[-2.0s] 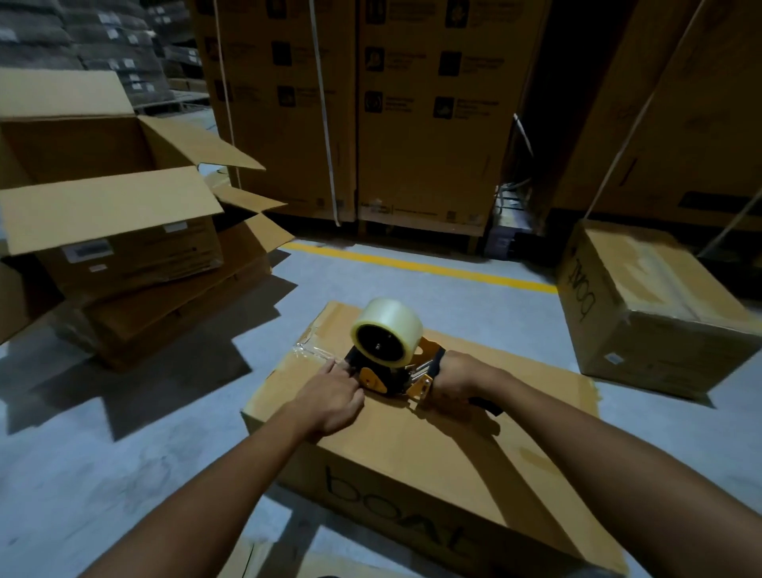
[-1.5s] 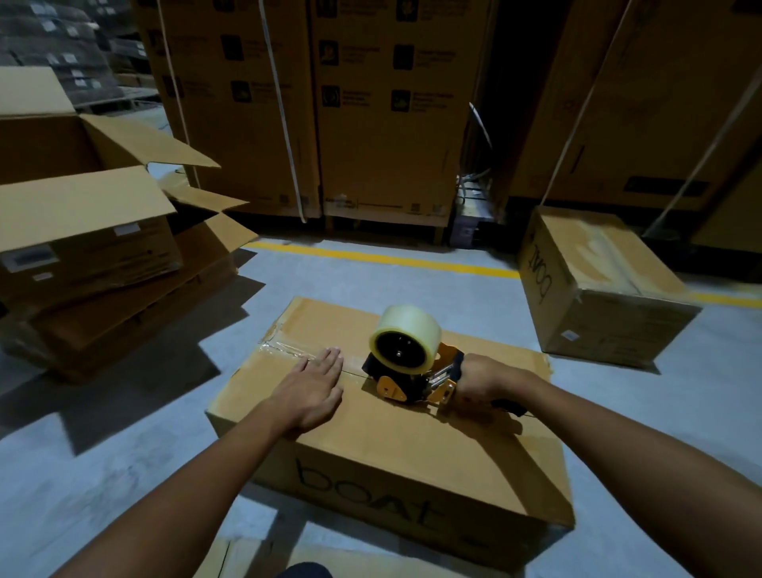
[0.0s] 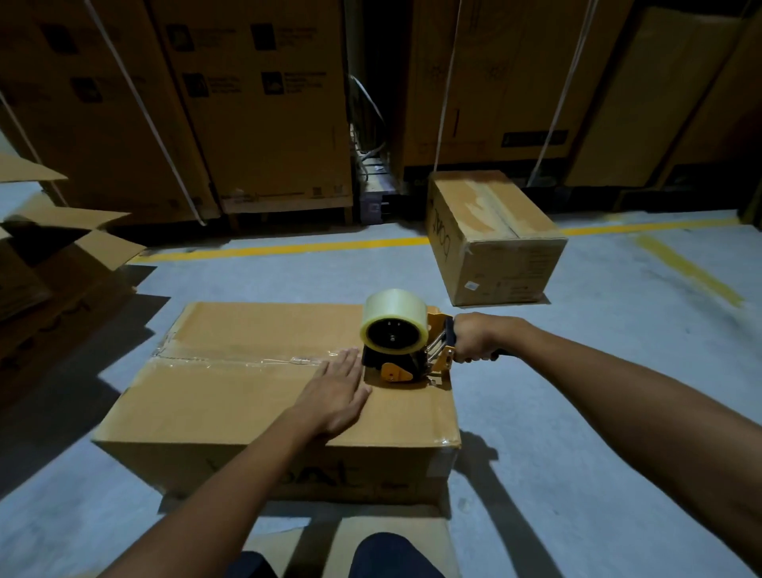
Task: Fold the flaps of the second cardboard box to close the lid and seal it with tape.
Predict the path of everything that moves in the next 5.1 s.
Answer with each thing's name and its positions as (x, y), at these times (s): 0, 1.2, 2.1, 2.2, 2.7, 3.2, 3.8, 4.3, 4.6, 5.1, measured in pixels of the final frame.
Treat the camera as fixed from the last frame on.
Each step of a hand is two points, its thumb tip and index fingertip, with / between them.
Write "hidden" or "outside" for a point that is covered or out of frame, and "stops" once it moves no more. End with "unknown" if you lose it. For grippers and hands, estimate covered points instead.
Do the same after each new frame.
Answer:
long brown cardboard box: (286, 399) (283, 391) (289, 394) (287, 397) (286, 395) (290, 392) (324, 375) (312, 373) (276, 385) (293, 386)
yellow and black tape dispenser: (405, 343) (481, 353) (481, 352) (482, 352) (468, 354) (485, 356) (496, 388) (499, 402) stops
left hand: (371, 382)/(363, 354) (441, 385)/(434, 349) (446, 383)/(441, 354) (444, 383)/(436, 355) (444, 383)/(443, 359) (445, 381)/(442, 349) (457, 370)/(447, 386) (458, 370)/(466, 360) (434, 375)/(427, 335) (288, 376)/(284, 345)
right hand: (459, 357)/(464, 357) (535, 379)/(535, 378) (526, 385)/(538, 385) (525, 388)/(539, 385) (532, 380)/(537, 380) (520, 397)/(532, 391) (482, 415)/(485, 420) (486, 411)/(498, 422) (431, 345)/(426, 332) (283, 375)/(312, 358)

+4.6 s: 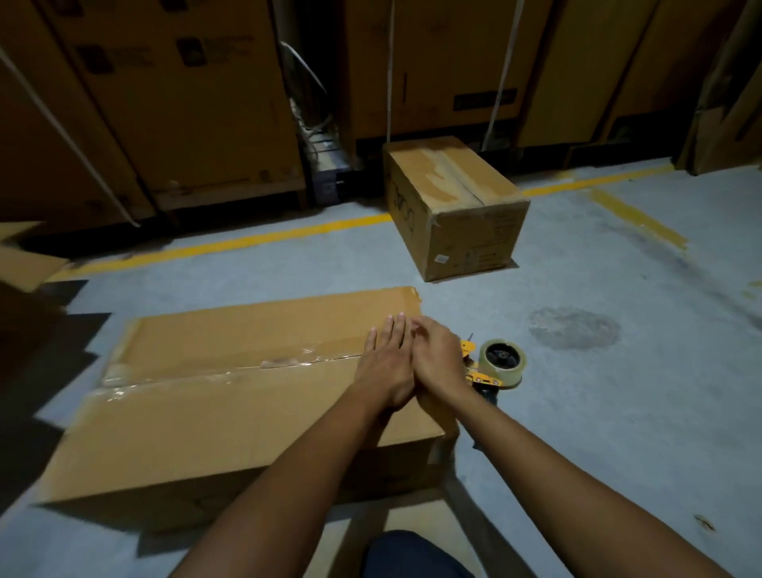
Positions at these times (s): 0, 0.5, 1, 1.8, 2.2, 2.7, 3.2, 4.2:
long brown cardboard box: (250, 399) (288, 389) (322, 390) (260, 354) (277, 345) (260, 343) (276, 339) (266, 331)
left hand: (421, 360)/(408, 319) (263, 387)/(254, 353) (138, 396)/(135, 370) (148, 419)/(134, 408) (212, 412)/(207, 403) (197, 390)/(187, 369) (271, 373)/(242, 351) (379, 340)/(370, 318)
right hand: (416, 329)/(408, 316) (258, 387)/(287, 362) (153, 436)/(196, 376) (244, 404)/(212, 381) (237, 389)/(253, 361) (247, 372)/(266, 348) (311, 359)/(308, 345) (464, 399)/(473, 406)

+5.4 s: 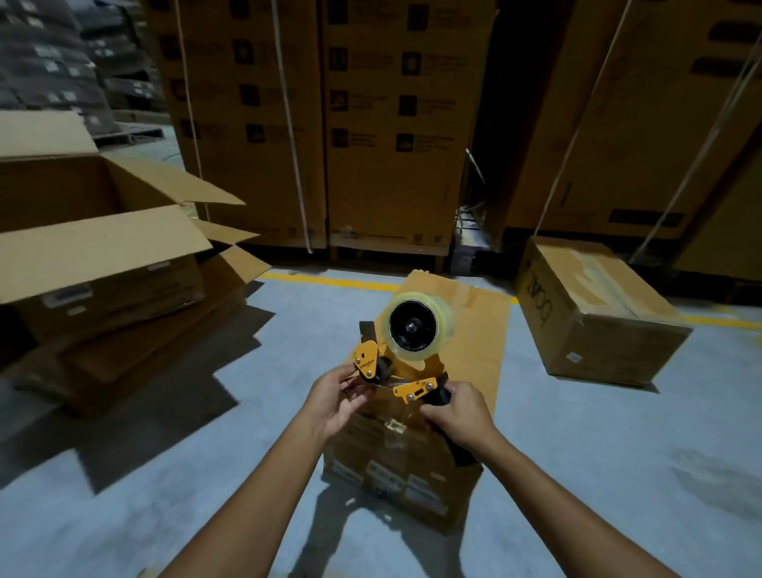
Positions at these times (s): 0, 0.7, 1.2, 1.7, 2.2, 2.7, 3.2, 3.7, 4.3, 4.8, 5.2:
yellow and black tape dispenser: (411, 358) (361, 356) (347, 351) (336, 350) (334, 352) (322, 359) (320, 366) (320, 367) (325, 369) (340, 371) (363, 371)
left hand: (359, 369)/(366, 368) (323, 379)/(331, 372) (312, 369)/(317, 366) (295, 387)/(307, 382) (302, 382)/(313, 379) (310, 402)/(316, 399) (314, 418)/(313, 408) (319, 411)/(328, 397) (339, 413)/(334, 403) (356, 425)/(340, 399) (362, 421)/(346, 396)
right hand: (423, 414)/(431, 414) (392, 407)/(396, 399) (378, 396)/(383, 389) (362, 393)/(372, 388) (360, 393)/(368, 387) (350, 397)/(363, 393) (346, 398)/(354, 402) (347, 400)/(350, 398) (353, 400)/(353, 399) (361, 405)/(367, 407) (385, 412)/(390, 417)

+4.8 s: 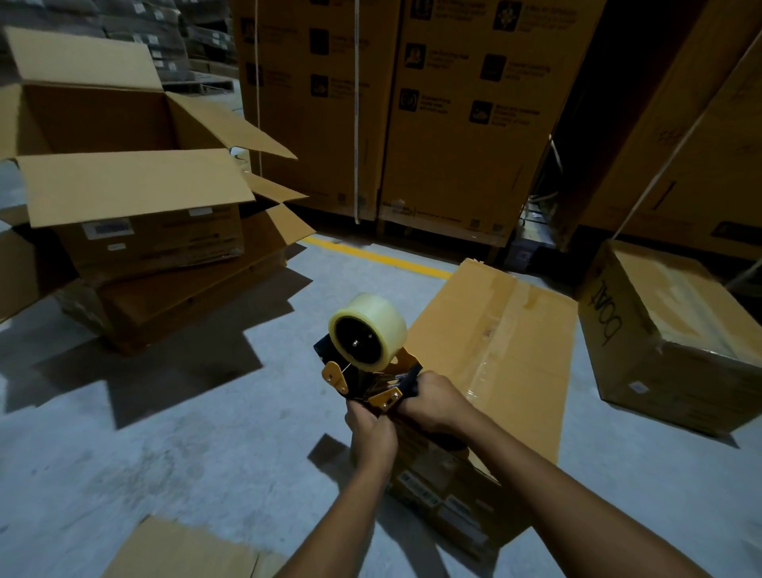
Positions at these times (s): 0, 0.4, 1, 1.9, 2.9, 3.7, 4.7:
long brown cardboard box: (476, 393) (483, 394) (477, 398) (481, 409) (494, 416) (503, 428) (525, 426)
yellow and black tape dispenser: (371, 361) (396, 366) (416, 386) (456, 411) (530, 458) (589, 512) (595, 532)
left hand: (379, 419)/(366, 387) (386, 418)/(373, 386) (359, 433)/(365, 399) (369, 419)/(381, 388) (428, 477)/(463, 428) (494, 518)/(520, 456) (529, 544)/(533, 508)
right hand: (389, 401)/(394, 404) (414, 415)/(419, 422) (435, 429)/(443, 431) (492, 467)/(509, 476) (607, 537)/(610, 535) outside outside

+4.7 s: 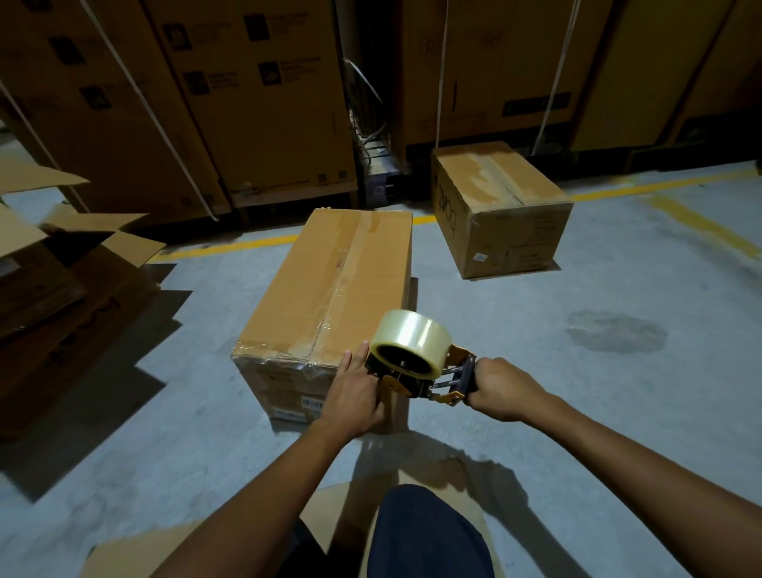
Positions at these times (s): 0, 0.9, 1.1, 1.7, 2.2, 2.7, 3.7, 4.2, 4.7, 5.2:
long brown cardboard box: (333, 316) (331, 321) (329, 320) (331, 305) (334, 300) (327, 308) (316, 309) (321, 302) stops
yellow and black tape dispenser: (417, 364) (436, 367) (455, 363) (482, 364) (479, 381) (489, 374) stops
left hand: (382, 395)/(385, 372) (382, 391)/(389, 352) (387, 379)/(388, 347) (396, 342)/(383, 341) (389, 338)/(380, 347) (378, 327)/(378, 345) (329, 338)/(328, 339) (314, 344)/(320, 339) (286, 325)/(290, 311) (286, 339)/(283, 330)
right hand: (469, 394)/(472, 392) (464, 421)/(475, 411) (473, 416)/(487, 414) (465, 383)/(469, 385) (459, 390)/(461, 398) (417, 326)/(421, 321) (325, 354)/(347, 346) (323, 358)/(335, 348) (292, 349)/(312, 334) (292, 369)/(300, 338)

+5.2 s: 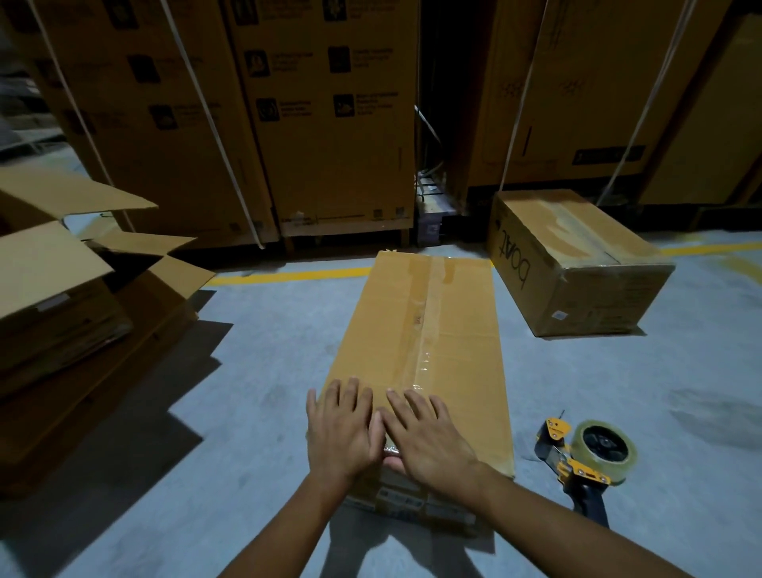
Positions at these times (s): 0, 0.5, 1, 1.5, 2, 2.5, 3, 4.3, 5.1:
long brown cardboard box: (419, 375) (419, 377) (420, 388) (416, 381) (416, 375) (402, 380) (408, 370) (390, 390) (399, 365)
left hand: (376, 415)/(365, 399) (327, 394)/(328, 385) (324, 397)/(312, 380) (401, 410)/(382, 382) (367, 340)/(343, 332) (328, 347)/(321, 351) (314, 282)/(297, 279) (311, 436)/(297, 451) (435, 442)/(435, 451)
right hand: (384, 456)/(387, 411) (344, 446)/(351, 415) (348, 450)/(358, 421) (420, 429)/(436, 404) (446, 361)/(479, 346) (371, 366)/(385, 347) (337, 365)/(358, 332) (429, 415)/(417, 393) (433, 416)/(443, 383)

